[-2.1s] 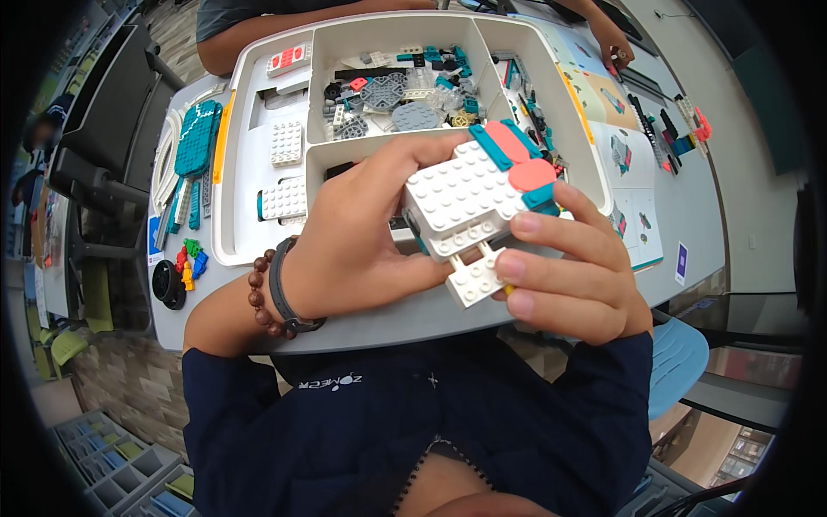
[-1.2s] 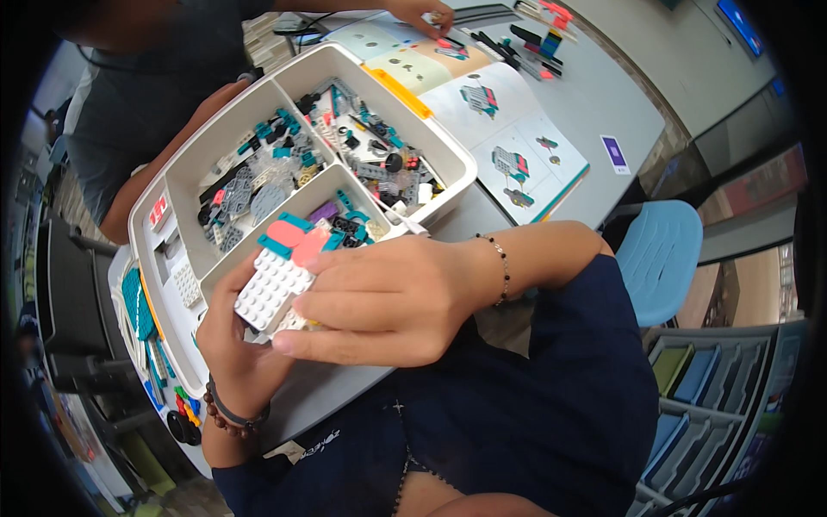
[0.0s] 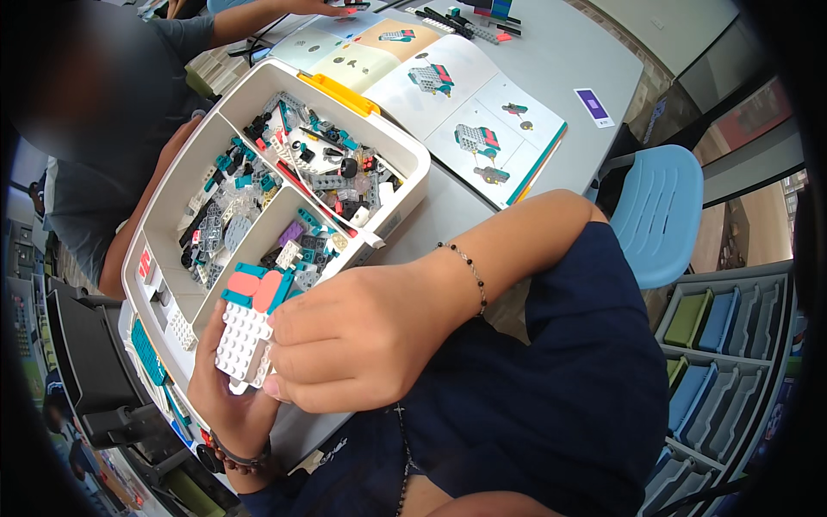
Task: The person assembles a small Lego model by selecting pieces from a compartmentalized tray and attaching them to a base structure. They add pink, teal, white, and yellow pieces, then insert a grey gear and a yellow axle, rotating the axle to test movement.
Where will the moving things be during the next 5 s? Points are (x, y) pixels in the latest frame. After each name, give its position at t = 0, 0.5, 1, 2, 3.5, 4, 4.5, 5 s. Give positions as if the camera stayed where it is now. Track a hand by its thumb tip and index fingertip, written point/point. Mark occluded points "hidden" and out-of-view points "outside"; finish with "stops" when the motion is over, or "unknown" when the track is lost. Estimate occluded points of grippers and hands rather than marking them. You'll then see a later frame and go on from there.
white, teal and pink Lego model: (252, 321) (255, 306) (248, 303) (253, 309) (245, 297) (242, 312) (244, 324) (246, 335)
small white Lego block with yellow pin: (264, 368) (264, 354) (288, 361) (299, 363) (260, 341) (245, 363) (252, 379) (255, 396)
left hand: (287, 362)/(216, 305) (277, 359)/(225, 291) (280, 349)/(218, 284) (287, 355)/(227, 292) (284, 385)/(214, 285) (272, 380)/(213, 292) (284, 396)/(208, 309) (297, 410)/(208, 308)
right hand: (307, 383)/(310, 365) (309, 376)/(293, 362) (320, 356)/(294, 359) (319, 355)/(295, 356) (299, 278)/(240, 272) (292, 300)/(249, 298) (300, 311)/(256, 318) (308, 319)/(259, 335)

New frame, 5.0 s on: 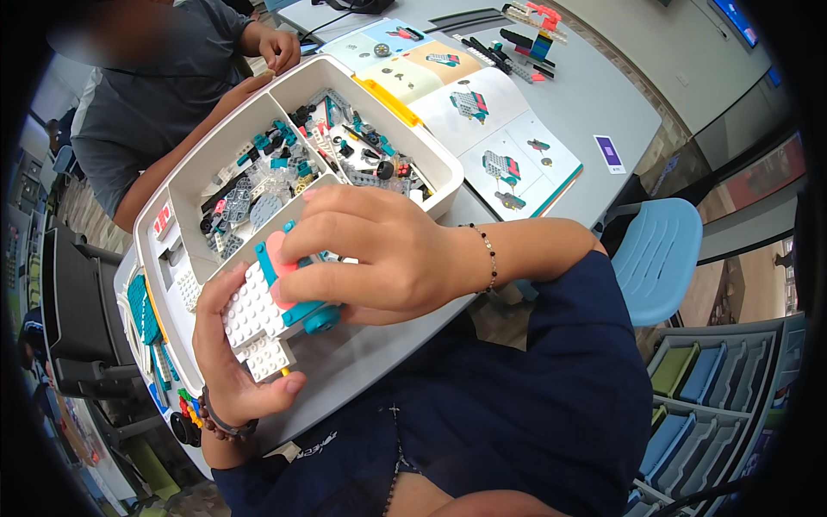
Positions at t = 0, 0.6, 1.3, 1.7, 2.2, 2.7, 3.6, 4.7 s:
white, teal and pink Lego model: (271, 297) (288, 338) (288, 354) (335, 369) (386, 366) (385, 364) (386, 360) (380, 357)
small white Lego block with yellow pin: (267, 358) (277, 393) (272, 414) (302, 416) (361, 382) (363, 381) (365, 378) (356, 372)
left hand: (305, 380)/(233, 268) (334, 381)/(267, 304) (323, 388)/(271, 325) (336, 386)/(317, 341) (378, 388)/(381, 343) (373, 387)/(380, 338) stops
right hand: (334, 294)/(293, 295) (328, 330)/(298, 325) (333, 347)/(297, 340) (425, 79)/(406, 62) (432, 99)/(424, 98) (432, 98)/(425, 97) (390, 70)/(381, 63) outside

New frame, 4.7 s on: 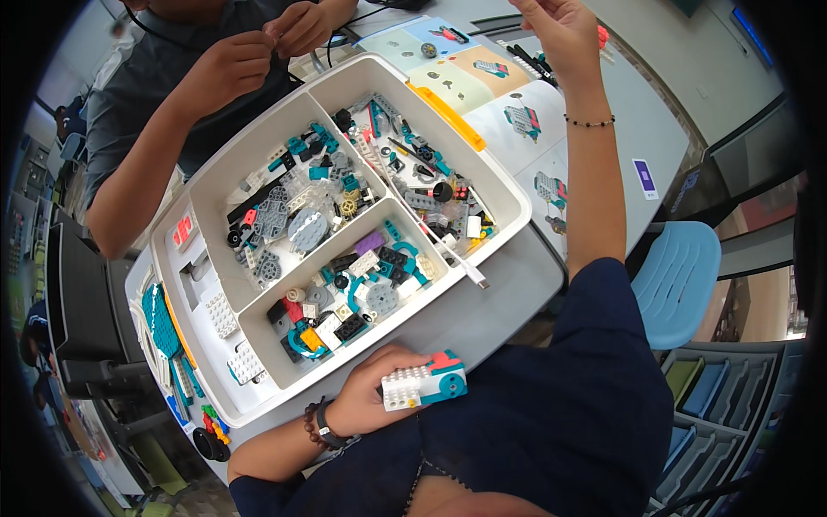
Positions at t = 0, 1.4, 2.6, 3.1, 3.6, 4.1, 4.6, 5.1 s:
white, teal and pink Lego model: (426, 380) (424, 384) (422, 350) stops
small white Lego block with yellow pin: (402, 396) (398, 404) (419, 382) stops
small black gear: hidden hidden hidden hidden outside (436, 97) (429, 130) (404, 245)
yellow axle: hidden hidden hidden hidden (343, 166) (345, 159) (347, 148) (388, 220)
left hand: (425, 408)/(432, 362) (420, 408)/(427, 361) (392, 386)/(409, 359) (366, 383)/(389, 362) (357, 404)/(371, 392) (350, 202)/(357, 177) (321, 196)/(316, 174) (345, 298)/(305, 253)
right hand: outside (475, 25)/(478, 14) unknown

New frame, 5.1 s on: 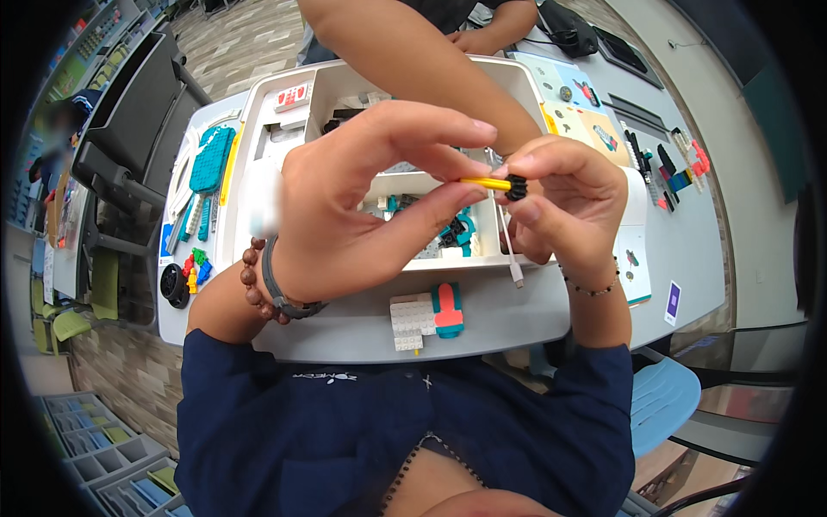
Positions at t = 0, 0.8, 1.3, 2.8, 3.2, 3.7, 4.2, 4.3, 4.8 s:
white, teal and pink Lego model: (428, 314) (428, 314) (428, 314) (428, 314) (428, 314) (433, 326) (416, 218) (427, 217) (433, 214)
small white Lego block with yellow pin: (408, 341) (408, 341) (408, 341) (408, 341) (408, 341) (409, 336) (349, 253) (362, 261) (396, 289)
small black gear: (516, 187) (502, 227) (497, 220) (429, 276) (434, 339) (517, 285) (538, 288) (539, 292) (523, 260)
yellow axle: (487, 184) (504, 234) (492, 224) (408, 268) (379, 317) (492, 255) (550, 263) (548, 266) (541, 254)
left hand: (446, 199)/(470, 133) (441, 228)/(479, 195) (435, 222)/(468, 183) (396, 266)/(420, 251) (386, 350)/(406, 313) (398, 352)/(423, 308) (321, 293)/(389, 153) (343, 304)/(391, 150) (392, 339)/(395, 189)
right hand: (508, 209)/(512, 165) (490, 251)/(498, 205) (486, 243)/(492, 202) (442, 301)/(450, 273) (452, 347)/(461, 331) (513, 307)/(528, 268) (520, 295)/(554, 286) (516, 293)/(551, 288) (513, 263)/(538, 269)

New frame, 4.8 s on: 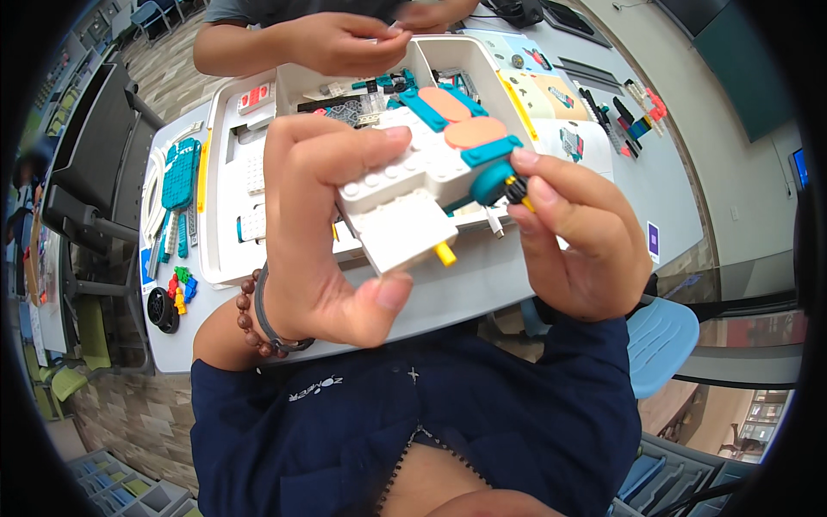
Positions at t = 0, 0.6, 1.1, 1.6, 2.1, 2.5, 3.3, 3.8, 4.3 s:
white, teal and pink Lego model: (426, 158) (417, 182) (420, 183) (417, 160) (417, 152) (417, 142) (429, 251) (446, 268) (468, 260)
small white Lego block with yellow pin: (404, 233) (406, 296) (410, 311) (410, 273) (416, 256) (402, 231) (379, 296) (401, 304) (431, 309)
small black gear: (516, 190) (521, 232) (522, 240) (513, 203) (506, 185) (498, 174) (457, 296) (464, 302) (506, 298)
yellow axle: (523, 199) (531, 246) (531, 255) (524, 217) (518, 198) (508, 186) (458, 308) (464, 313) (511, 308)
left hand: (407, 288)/(388, 137) (427, 353)/(377, 187) (420, 346)/(371, 211) (421, 331)/(376, 168) (428, 303)/(382, 157) (404, 273)/(380, 141) (377, 353)/(380, 229) (401, 337)/(399, 248) (433, 340)/(435, 243)
right hand: (504, 200)/(532, 190) (505, 252)/(533, 219) (511, 271)/(532, 211) (514, 223)/(542, 212) (518, 198)/(537, 195) (509, 203)/(542, 167) (472, 259)/(462, 239) (479, 318)/(457, 237) (503, 326)/(474, 242)

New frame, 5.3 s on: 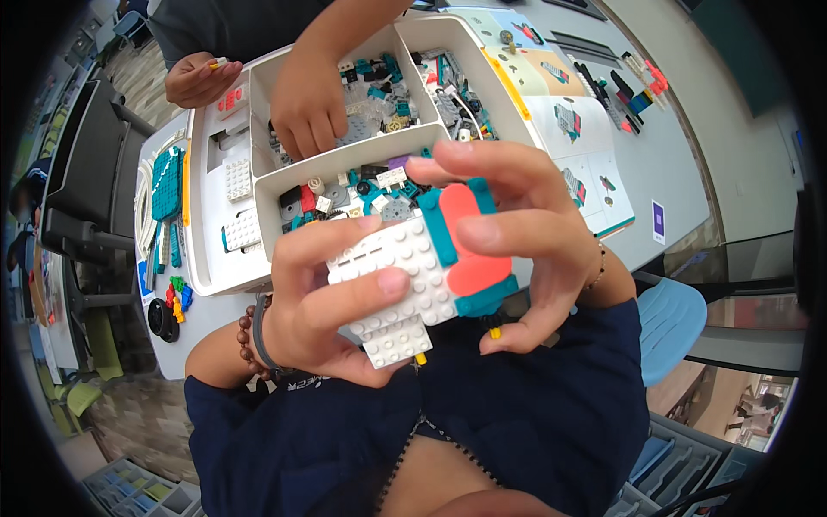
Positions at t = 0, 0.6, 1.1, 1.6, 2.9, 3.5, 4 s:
white, teal and pink Lego model: (424, 265) (422, 266) (430, 273) (418, 272) (389, 216) (386, 224) (372, 229)
small white Lego block with yellow pin: (397, 343) (412, 327) (422, 327) (411, 328) (373, 266) (373, 268) (362, 273)
small black gear: (491, 321) (485, 296) (487, 313) (476, 319) (429, 261) (426, 271) (403, 280)
yellow axle: (495, 332) (491, 306) (492, 323) (479, 329) (434, 272) (431, 280) (408, 289)
grey gear with yellow axle: (507, 39) (507, 39) (507, 39) (507, 39) (507, 39) (531, 33) (582, 96)
left hand: (413, 339)/(403, 274) (411, 328)/(392, 290) (408, 338)/(365, 244) (351, 353)/(360, 209) (352, 240)/(358, 188) (352, 235)/(357, 201) (348, 225)/(345, 193)
right hand: (486, 341)/(466, 221) (454, 304)/(438, 199) (458, 305)/(458, 249) (456, 308)/(446, 249) (524, 25)/(523, 21) (531, 43)/(534, 35) (583, 104)/(587, 100)

